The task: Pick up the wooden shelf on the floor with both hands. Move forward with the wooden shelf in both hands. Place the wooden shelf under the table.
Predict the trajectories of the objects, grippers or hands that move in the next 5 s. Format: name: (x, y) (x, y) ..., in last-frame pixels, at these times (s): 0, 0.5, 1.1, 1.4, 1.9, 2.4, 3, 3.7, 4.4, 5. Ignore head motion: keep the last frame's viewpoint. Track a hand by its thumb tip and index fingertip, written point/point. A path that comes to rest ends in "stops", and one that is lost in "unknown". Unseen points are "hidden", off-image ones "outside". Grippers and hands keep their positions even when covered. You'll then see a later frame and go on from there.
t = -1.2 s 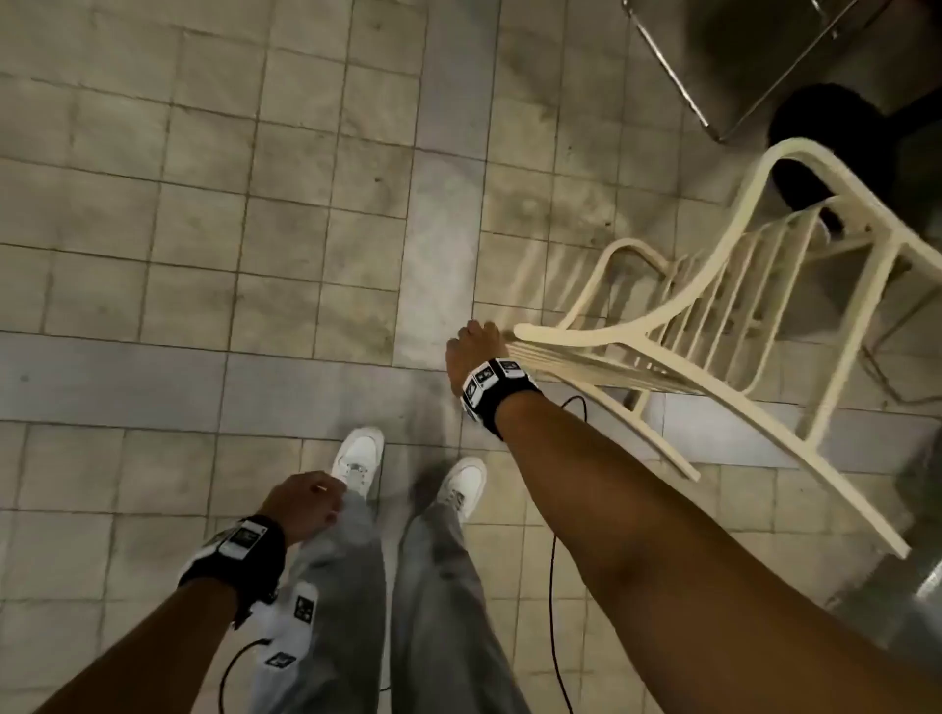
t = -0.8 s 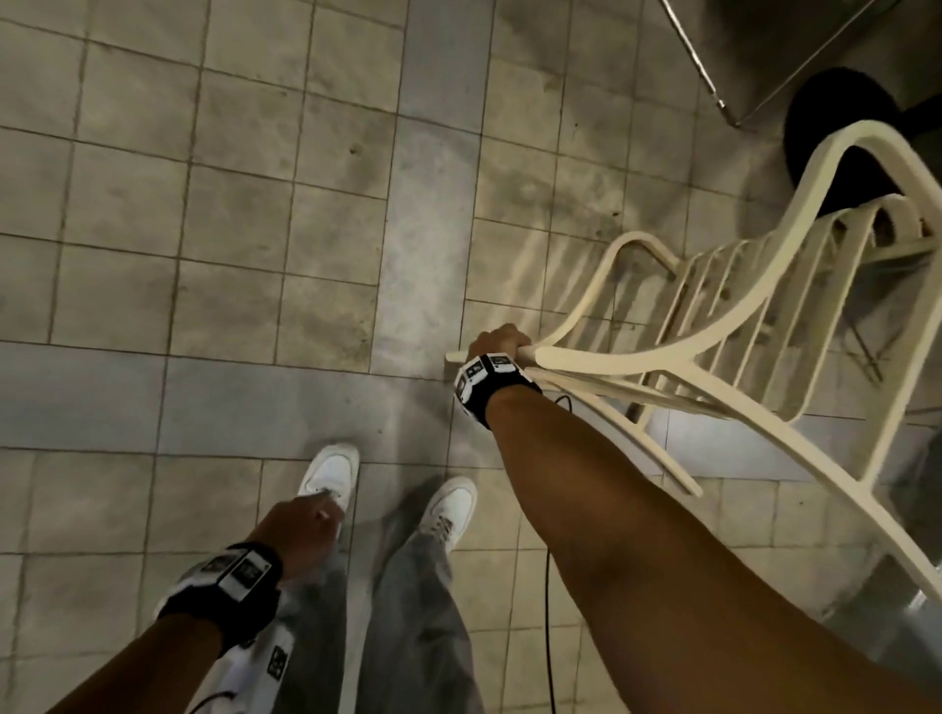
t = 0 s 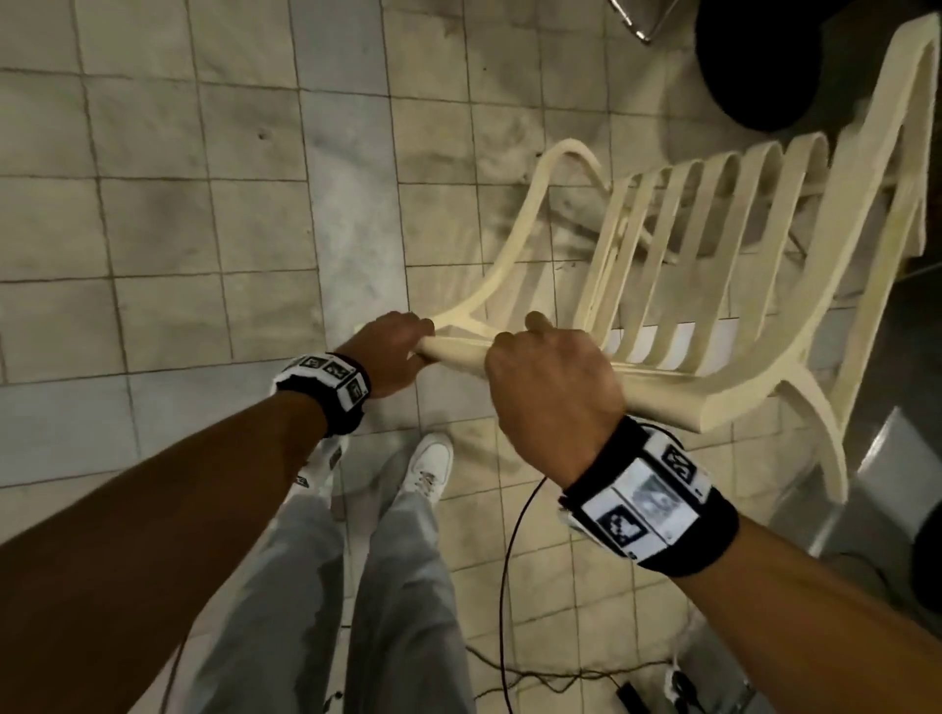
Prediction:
cream slatted wooden chair-like shelf: (692, 280) (888, 389) outside (924, 532) outside hidden hidden hidden outside outside
left hand: (434, 358)/(424, 350) (580, 454)/(532, 406) (805, 658)/(744, 569) (740, 663)/(696, 589) outside/(732, 621) unknown
right hand: (525, 383)/(520, 403) (797, 553)/(834, 538) outside outside/(852, 713) outside/(827, 690) unknown

